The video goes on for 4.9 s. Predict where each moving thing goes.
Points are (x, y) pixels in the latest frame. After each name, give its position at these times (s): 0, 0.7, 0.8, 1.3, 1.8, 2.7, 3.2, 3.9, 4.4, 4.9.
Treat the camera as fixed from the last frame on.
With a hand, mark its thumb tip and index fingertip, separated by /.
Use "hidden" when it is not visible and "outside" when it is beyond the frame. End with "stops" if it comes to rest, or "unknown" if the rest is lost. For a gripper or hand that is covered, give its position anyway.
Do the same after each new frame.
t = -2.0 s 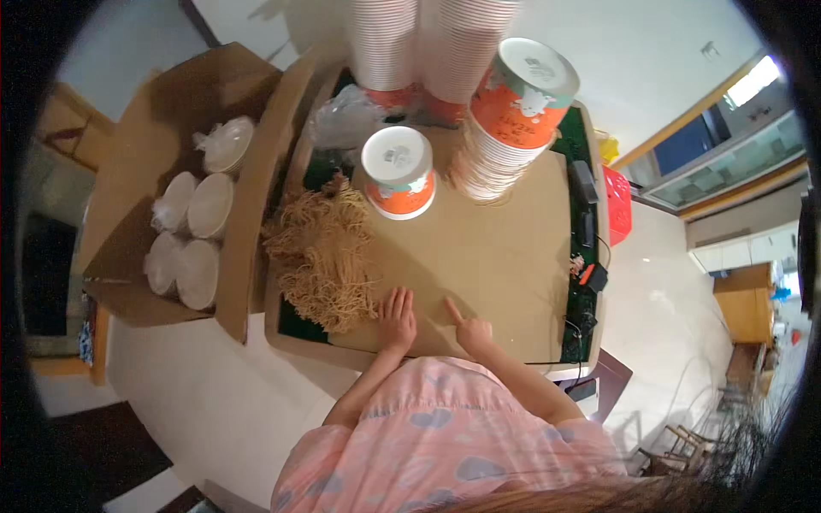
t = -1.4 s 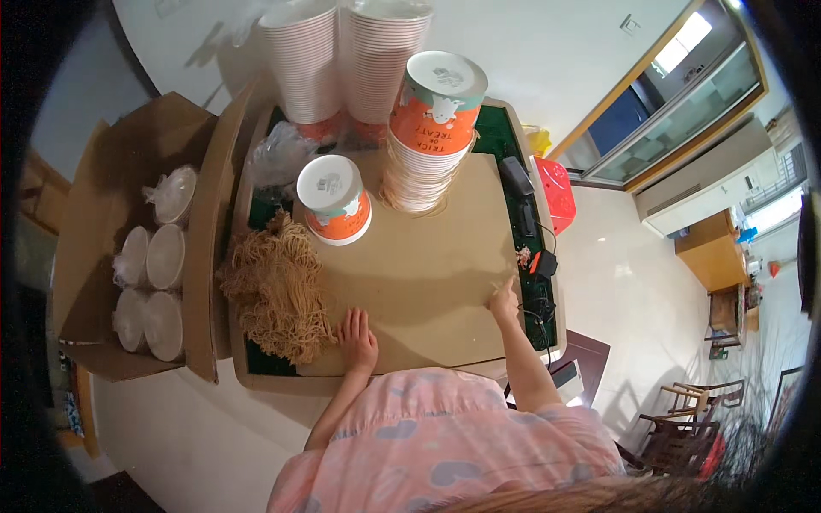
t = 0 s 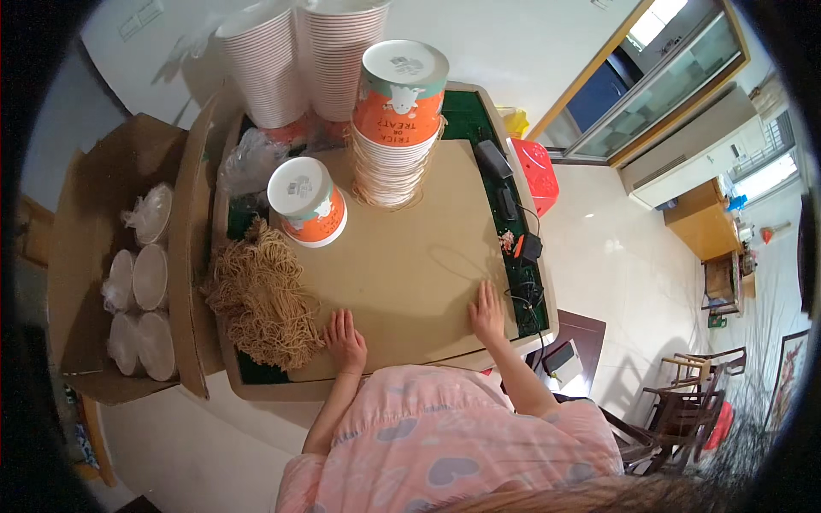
orange and teal paper bucket: (307, 200) (307, 200) (307, 200) (307, 200) (307, 200) (307, 200) (313, 206) (310, 175) (372, 253) (377, 266)
left hand: (355, 331)/(348, 312) (356, 332)/(350, 312) (354, 334)/(347, 316) (353, 331)/(347, 312) (354, 336)/(347, 317) (279, 228)/(276, 223) (285, 222)/(286, 226) (268, 190)/(267, 194) (344, 312)/(341, 310) (395, 337)/(395, 332)
right hand: (473, 306)/(485, 285) (480, 256)/(499, 246) (463, 278)/(480, 261) (477, 252)/(494, 239) (468, 260)/(488, 245) (368, 223)/(364, 219) (353, 211)/(351, 215) (353, 194)/(352, 200) (426, 277)/(422, 268) (422, 320)/(414, 309)

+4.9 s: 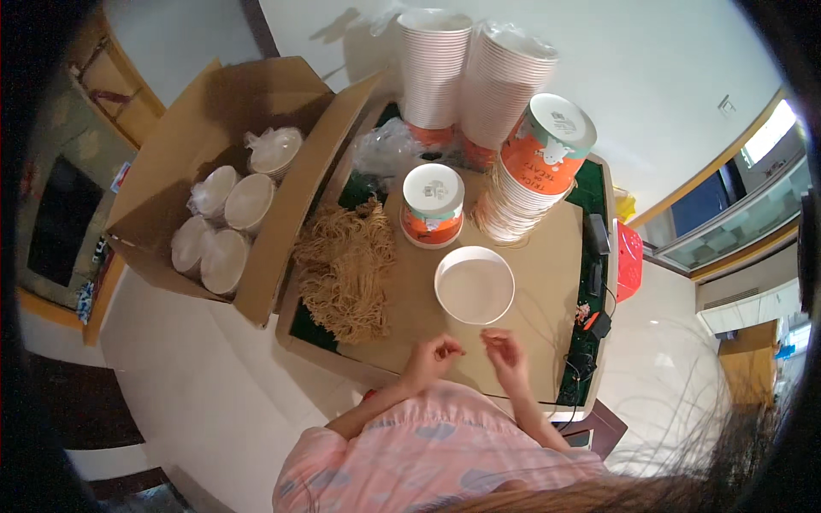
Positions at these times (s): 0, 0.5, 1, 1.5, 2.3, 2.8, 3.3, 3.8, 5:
orange and teal paper bucket: (473, 286) (473, 286) (453, 288) (459, 285) (458, 290) (458, 291) (459, 293) (453, 298) (447, 302)
piece of tan twine: (452, 355) (457, 328) (477, 311) (475, 313) (483, 319) (479, 314) (476, 317) (478, 320) (481, 322)
left hand: (457, 354)/(459, 349) (451, 331)/(451, 314) (461, 301)/(465, 292) (466, 310)/(474, 300) (475, 311)/(475, 309) (478, 318)/(475, 300) (483, 309)/(480, 320) (482, 314)/(479, 319) (476, 327)/(474, 324)
right hand: (489, 349)/(488, 335) (468, 343)/(469, 343) (480, 311)/(478, 313) (480, 313)/(478, 311) (494, 322)/(496, 311) (484, 317)/(488, 302) (481, 322)/(484, 318) (481, 325)/(484, 323) (484, 327)/(480, 324)

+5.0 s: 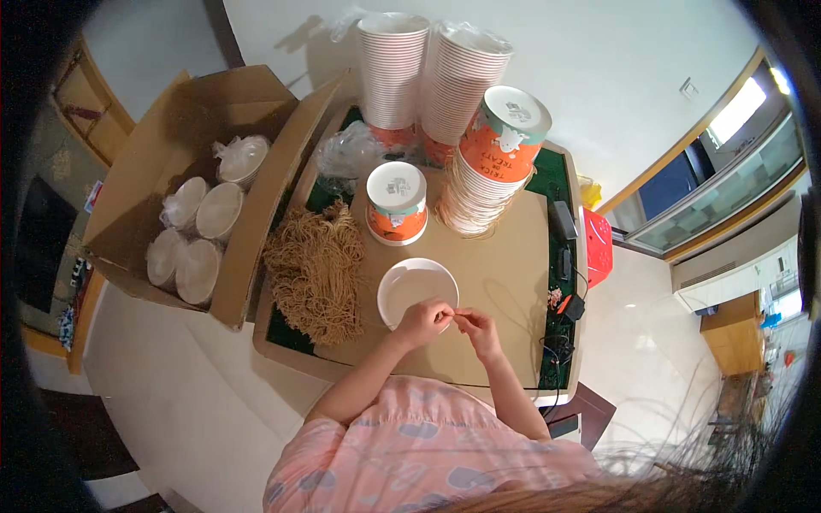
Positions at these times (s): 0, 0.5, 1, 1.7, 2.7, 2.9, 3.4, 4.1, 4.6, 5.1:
orange and teal paper bucket: (418, 295) (418, 296) (417, 296) (421, 295) (419, 297) (419, 297) (417, 298) (415, 297) (417, 296) (447, 287)
piece of tan twine: (454, 313) (454, 312) (455, 312) (448, 311) (449, 311) (450, 309) (447, 307) (450, 302) (453, 318) (465, 291)
left hand: (449, 318)/(448, 315) (450, 311)/(448, 308) (452, 314)/(450, 311) (442, 304)/(441, 304) (439, 311)/(437, 308) (438, 310)/(436, 307) (439, 310)/(439, 300) (441, 302)/(438, 299) (452, 323)/(446, 324) (441, 312)/(450, 306)
right hand: (458, 317)/(454, 315) (460, 312)/(456, 315) (460, 314)/(455, 316) (454, 314)/(455, 312) (456, 316)/(456, 315) (455, 313)/(456, 311) (448, 310)/(449, 308) (453, 308)/(455, 306) (457, 318)/(458, 313) (489, 275)/(487, 272)

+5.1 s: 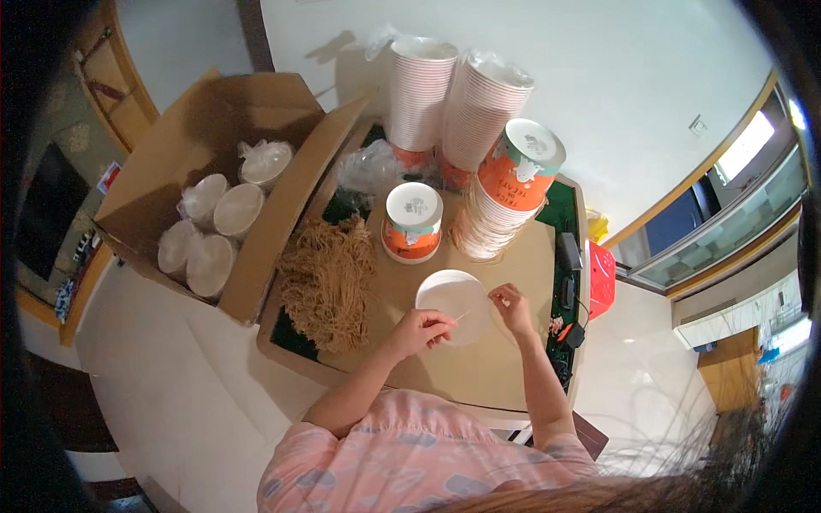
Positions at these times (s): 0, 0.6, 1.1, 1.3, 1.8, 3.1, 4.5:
orange and teal paper bucket: (453, 307) (461, 313) (428, 300) (437, 302) (434, 303) (439, 305) (441, 307)
piece of tan twine: (470, 312) (468, 321) (481, 327) (469, 335) (453, 327) (460, 336) (461, 346)
left hand: (446, 329)/(455, 324) (440, 318)/(453, 309) (445, 323)/(442, 319) (443, 319)/(442, 312) (443, 321)/(447, 311) (455, 335)/(459, 323) (458, 338)/(463, 327)
right hand: (493, 298)/(491, 295) (485, 332)/(481, 329) (514, 324)/(515, 312) (483, 335)/(481, 328) (462, 327)/(462, 330) (463, 333)/(463, 335) (469, 337)/(468, 340)

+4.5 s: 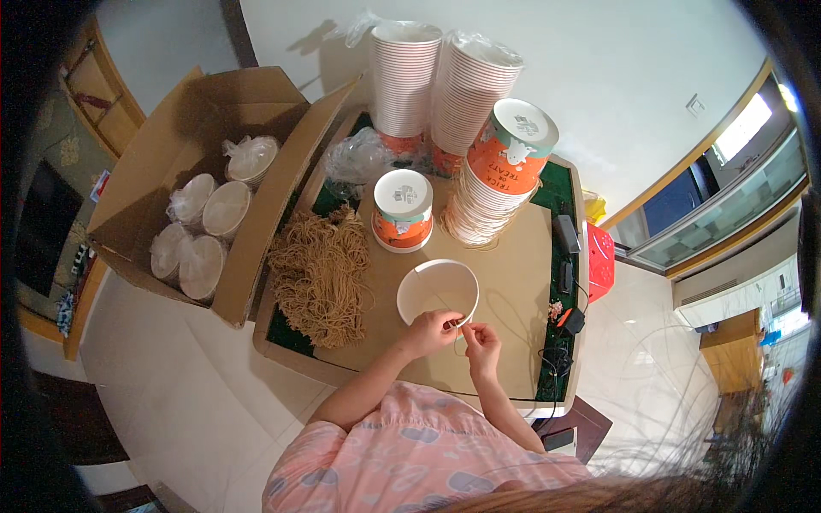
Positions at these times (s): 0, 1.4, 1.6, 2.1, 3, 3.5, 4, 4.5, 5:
piece of tan twine: (459, 336) (472, 312) (468, 321) stops
right hand: (467, 327)/(467, 329) (475, 311)/(474, 310) (496, 302)/(496, 297) (480, 315)/(481, 312) (470, 324)/(468, 321) (473, 322)/(472, 319) (472, 323)/(471, 320) (471, 329)/(468, 319) (469, 322)/(469, 321)

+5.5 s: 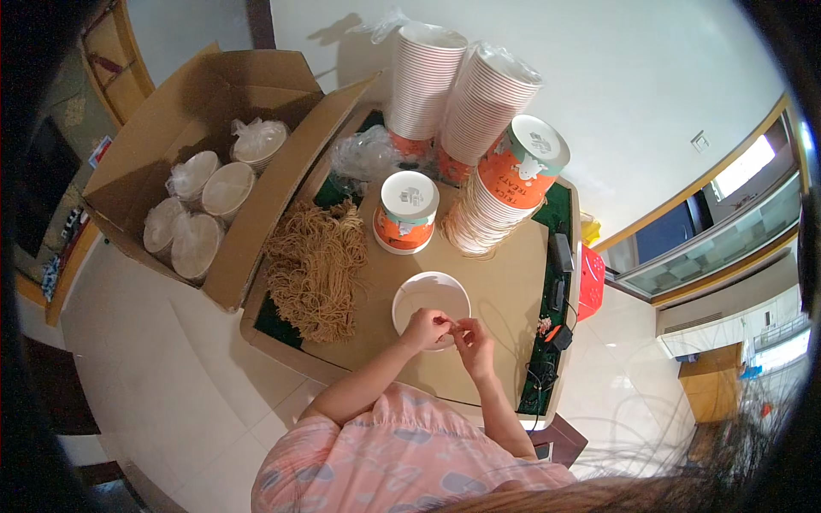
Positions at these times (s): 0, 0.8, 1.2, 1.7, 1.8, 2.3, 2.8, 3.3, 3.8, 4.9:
right hand: (457, 330)/(459, 329) (458, 331)/(459, 328) (458, 332)/(461, 329) (458, 333)/(456, 329) (458, 333)/(457, 329) (459, 331)/(460, 330) (460, 331)/(462, 329) (460, 330)/(461, 330) (459, 327)/(461, 325) (474, 326)/(476, 321)

